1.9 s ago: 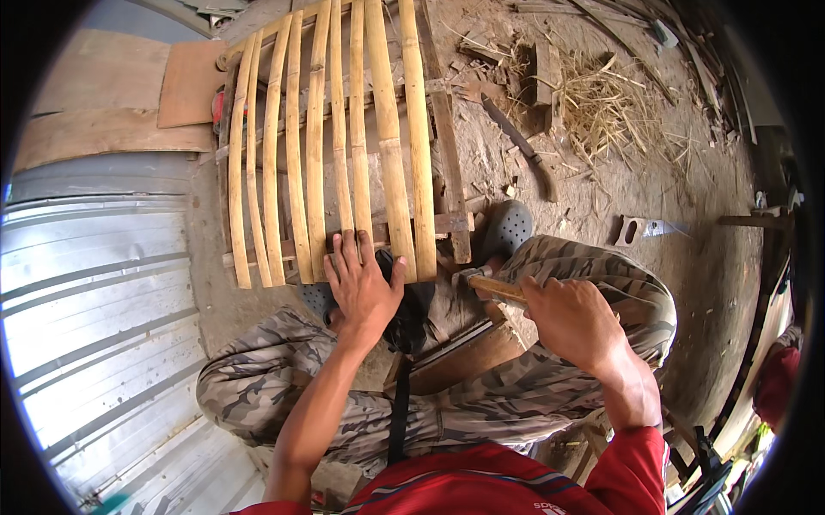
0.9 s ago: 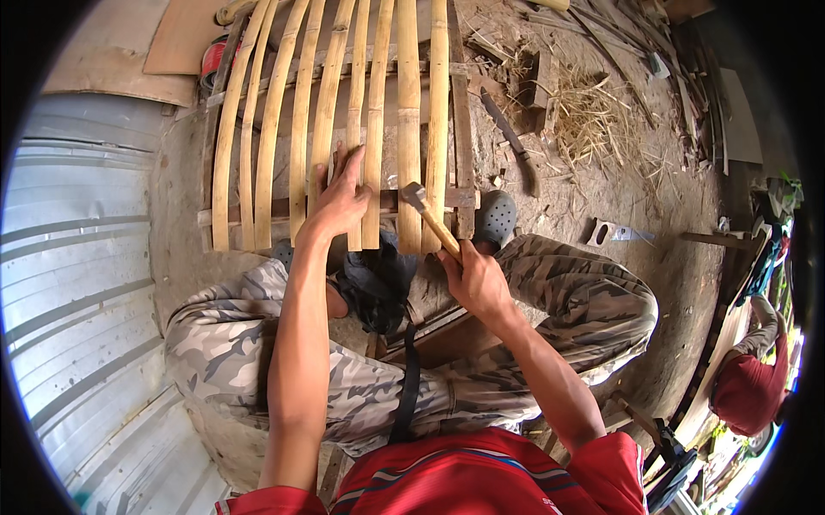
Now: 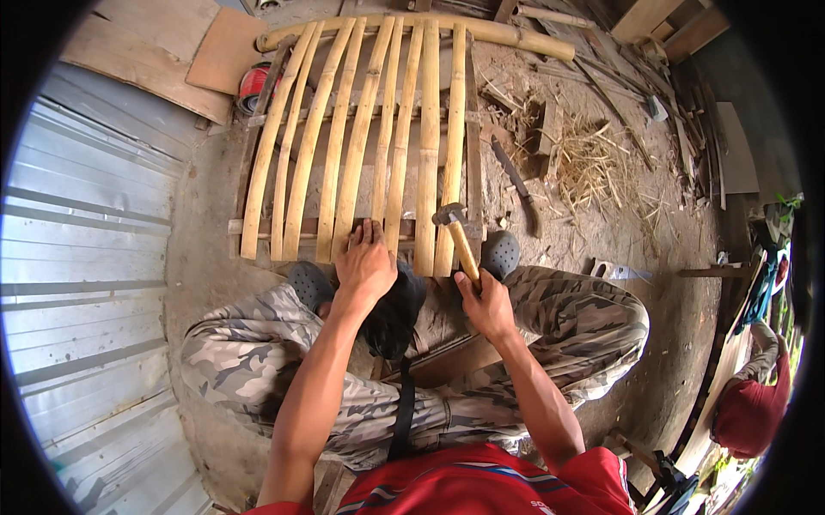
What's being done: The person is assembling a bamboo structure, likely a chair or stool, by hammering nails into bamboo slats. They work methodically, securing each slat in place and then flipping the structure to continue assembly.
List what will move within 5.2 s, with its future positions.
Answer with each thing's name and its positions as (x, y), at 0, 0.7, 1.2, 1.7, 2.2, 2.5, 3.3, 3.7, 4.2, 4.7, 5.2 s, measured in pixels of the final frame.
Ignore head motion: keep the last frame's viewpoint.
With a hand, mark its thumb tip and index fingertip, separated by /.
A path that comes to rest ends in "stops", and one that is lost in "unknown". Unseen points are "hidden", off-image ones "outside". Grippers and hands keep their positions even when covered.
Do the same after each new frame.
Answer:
claw hammer with wooden handle: (463, 248) (479, 245) (480, 239) (508, 238) (518, 162) (503, 178) (480, 161) (408, 123) (364, 105) (364, 100) (440, 139)
wooden frame with bamboo slats: (361, 139) (361, 139) (361, 139) (361, 139) (361, 139) (342, 133) (355, 121) (343, 107) (346, 95) (346, 92) (310, 118)
left hand: (387, 253)/(372, 221) (401, 185)/(360, 162) (392, 170)/(366, 172) (423, 172)/(380, 170) (421, 208)/(385, 176) (410, 206)/(382, 177) (379, 199)/(349, 157) (356, 171)/(343, 160) (347, 162)/(337, 143) (342, 144)/(342, 149) (341, 169)/(313, 177)
right hand: (458, 274)/(473, 288) (472, 269)/(479, 281) (472, 262)/(481, 277) (492, 256)/(497, 268) (496, 178)/(514, 185) (477, 181)/(487, 193) (453, 167)/(453, 178) (379, 147)/(384, 161) (330, 131)/(327, 146) (333, 122)/(331, 134) (408, 137)/(413, 149)

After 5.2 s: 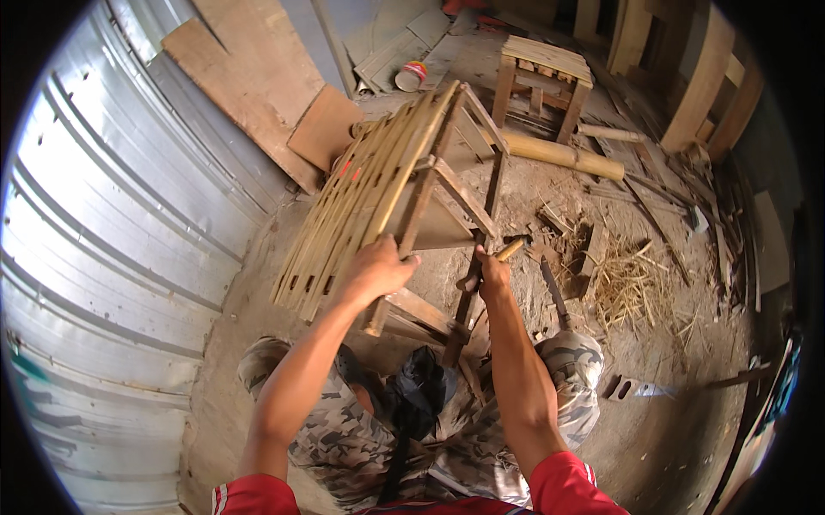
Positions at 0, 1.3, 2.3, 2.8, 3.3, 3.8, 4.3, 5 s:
claw hammer with wooden handle: (503, 254) (469, 265) (488, 199) (475, 203) (524, 174) (527, 152) (552, 157) (578, 217)
wooden frame with bamboo slats: (400, 212) (376, 229) (360, 215) (363, 215) (357, 205) (360, 206) (368, 208) (371, 228)
left hand: (416, 263)/(393, 263) (278, 259)/(280, 250) (264, 212)/(245, 198) (277, 194)/(253, 180) (328, 209)/(289, 214) (338, 220)/(299, 207) (318, 222)/(285, 210) (323, 245)/(293, 225)
right hand: (476, 247)/(479, 258) (436, 275)/(444, 275) (454, 196)/(449, 198) (443, 205)/(438, 199) (490, 172)/(496, 167) (506, 151)/(511, 147) (528, 154)/(530, 154) (558, 205)/(557, 207)

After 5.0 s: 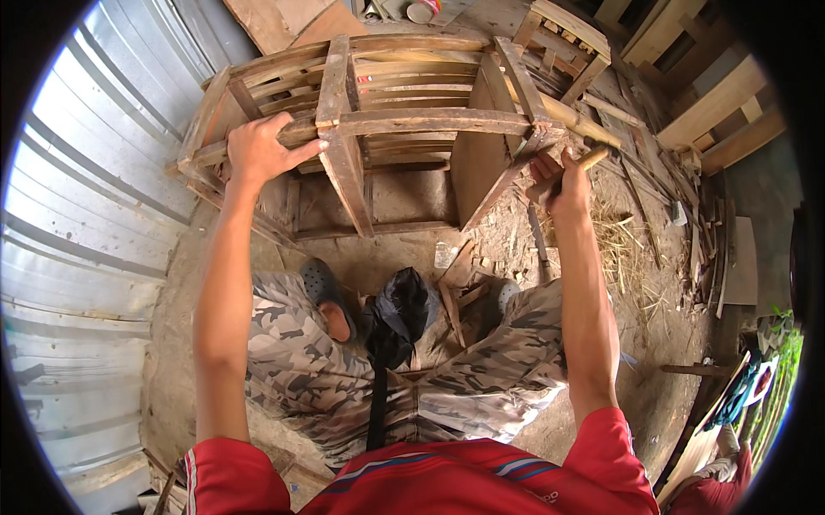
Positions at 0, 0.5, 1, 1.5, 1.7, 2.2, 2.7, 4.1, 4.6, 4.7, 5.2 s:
claw hammer with wooden handle: (580, 165) (572, 150) (584, 142) (589, 157) (597, 161) (589, 167) (579, 178) (575, 182) (576, 174) (579, 176) (585, 177)
wooden frame with bamboo slats: (367, 139) (368, 139) (370, 137) (379, 141) (390, 136) (384, 136) (383, 140) (397, 140) (406, 128) (404, 131) (397, 137)
left hand: (326, 144)/(293, 121) (316, 161)/(298, 161) (337, 159)/(324, 144) (350, 151)/(340, 146) (360, 146)/(350, 141) (355, 146)/(347, 138) (349, 151)/(340, 143) (542, 141)/(541, 106) (527, 95)/(517, 70) (505, 78)/(485, 51) (441, 124)/(424, 113)
right hand: (564, 149)/(560, 151) (553, 139)/(551, 146) (572, 131)/(559, 133) (573, 148)/(560, 152) (580, 151)/(568, 151) (575, 159)/(563, 161) (567, 176)/(555, 179) (550, 176)/(550, 178) (551, 171)/(548, 174) (556, 173)/(552, 177) (565, 175)/(562, 182)

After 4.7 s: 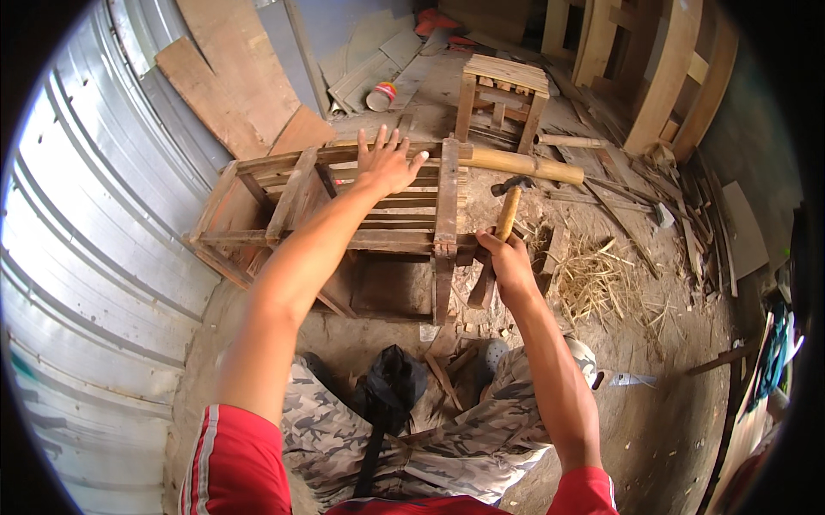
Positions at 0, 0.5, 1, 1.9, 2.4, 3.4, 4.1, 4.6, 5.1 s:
claw hammer with wooden handle: (504, 225) (511, 223) (505, 218) (457, 182) (491, 183) (430, 207) (429, 217) (425, 216) (422, 216)
wooden frame with bamboo slats: (338, 232) (338, 237) (325, 243) (317, 241) (329, 234) (313, 236) stops
left hand: (425, 156)/(406, 135) (372, 216)/(364, 208) (309, 192)/(290, 185) (284, 180)/(277, 194) (225, 210)/(211, 219) (256, 275)/(256, 267) (270, 276)/(268, 267) (304, 328)/(302, 327) (272, 281)/(257, 271)
right hand: (479, 230)/(480, 235) (490, 229)/(492, 235) (479, 223)/(481, 232) (451, 203)/(463, 197) (472, 197)/(480, 199) (433, 237)/(440, 215) (437, 245)/(442, 235) (434, 244)/(440, 230) (432, 244)/(438, 226)

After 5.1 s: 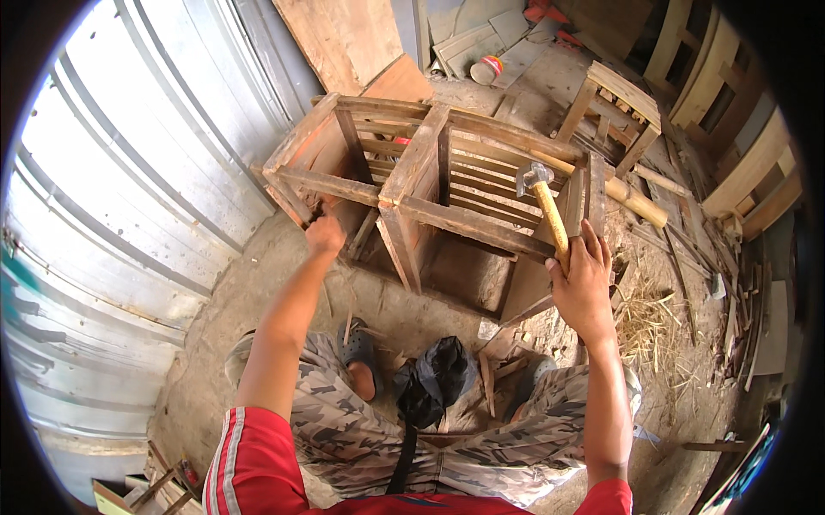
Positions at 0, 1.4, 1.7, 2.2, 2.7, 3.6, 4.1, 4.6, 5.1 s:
claw hammer with wooden handle: (554, 228) (548, 228) (549, 228) (548, 221) (589, 204) (615, 233) (595, 255) (600, 255) (578, 221)
wooden frame with bamboo slats: (432, 209) (427, 212) (429, 211) (428, 208) (433, 207) (426, 249) (418, 244) (416, 251) (394, 230)
left hand: (340, 232)/(325, 217) (330, 199)/(330, 191) (351, 253)/(349, 255) (368, 328)/(367, 326) (338, 259)/(320, 260) (416, 167)/(411, 151) (424, 156)/(410, 144) (438, 151)/(393, 165) (400, 118)/(381, 149)
right hand: (556, 261)/(568, 245) (552, 263)/(565, 239) (554, 261)/(567, 247) (555, 255)/(567, 240) (574, 234)/(584, 231) (586, 239)/(601, 246) (573, 248)/(584, 259) (568, 249)/(583, 264) (548, 202)/(565, 216)

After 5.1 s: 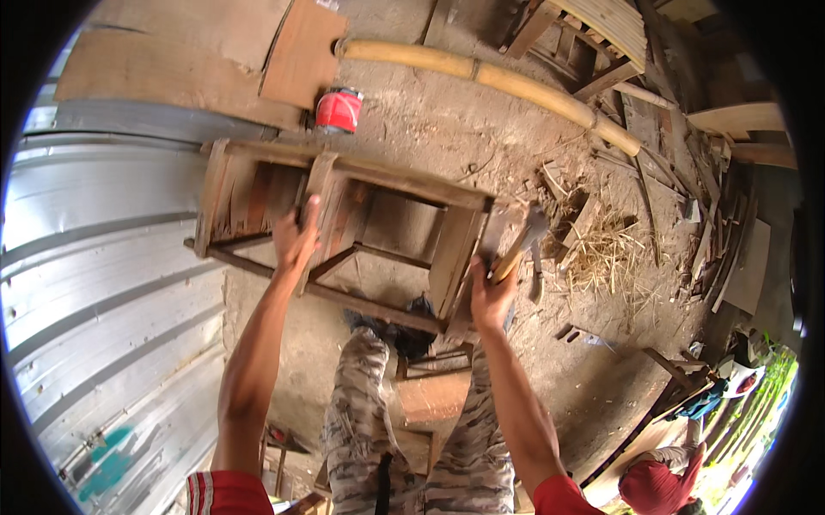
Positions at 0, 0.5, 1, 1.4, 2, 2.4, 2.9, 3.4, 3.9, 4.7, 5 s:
claw hammer with wooden handle: (511, 255) (489, 234) (536, 271) (545, 310) (527, 316) (553, 328) (535, 331) (535, 331) (535, 331) hidden hidden
wooden frame with bamboo slats: (351, 238) (349, 221) (348, 210) (351, 214) (358, 214) (361, 211) (358, 220) stops
hand saw: (586, 337) (586, 337) (586, 337) (586, 337) (586, 337) (586, 337) (586, 336) (584, 317) (581, 297) (549, 188) (543, 189)
left hand: (315, 199)/(311, 221) (317, 173)/(305, 188) (467, 230)/(437, 194) (469, 227)/(438, 197) (453, 223)/(425, 193) (449, 220)/(422, 187) (531, 307)/(520, 292) (515, 338)/(500, 333) (560, 309)/(545, 299) (581, 185)/(565, 184) (572, 172)/(559, 174)
right hand: (476, 259)/(493, 265) (459, 240)/(477, 252) (517, 285)/(522, 281) (539, 326)/(540, 330) (530, 328)/(531, 329) (548, 346)/(546, 343) (555, 335)/(559, 335) (558, 317)/(557, 318) (546, 321)/(552, 324) (553, 130)/(555, 98) (555, 128)/(553, 103)

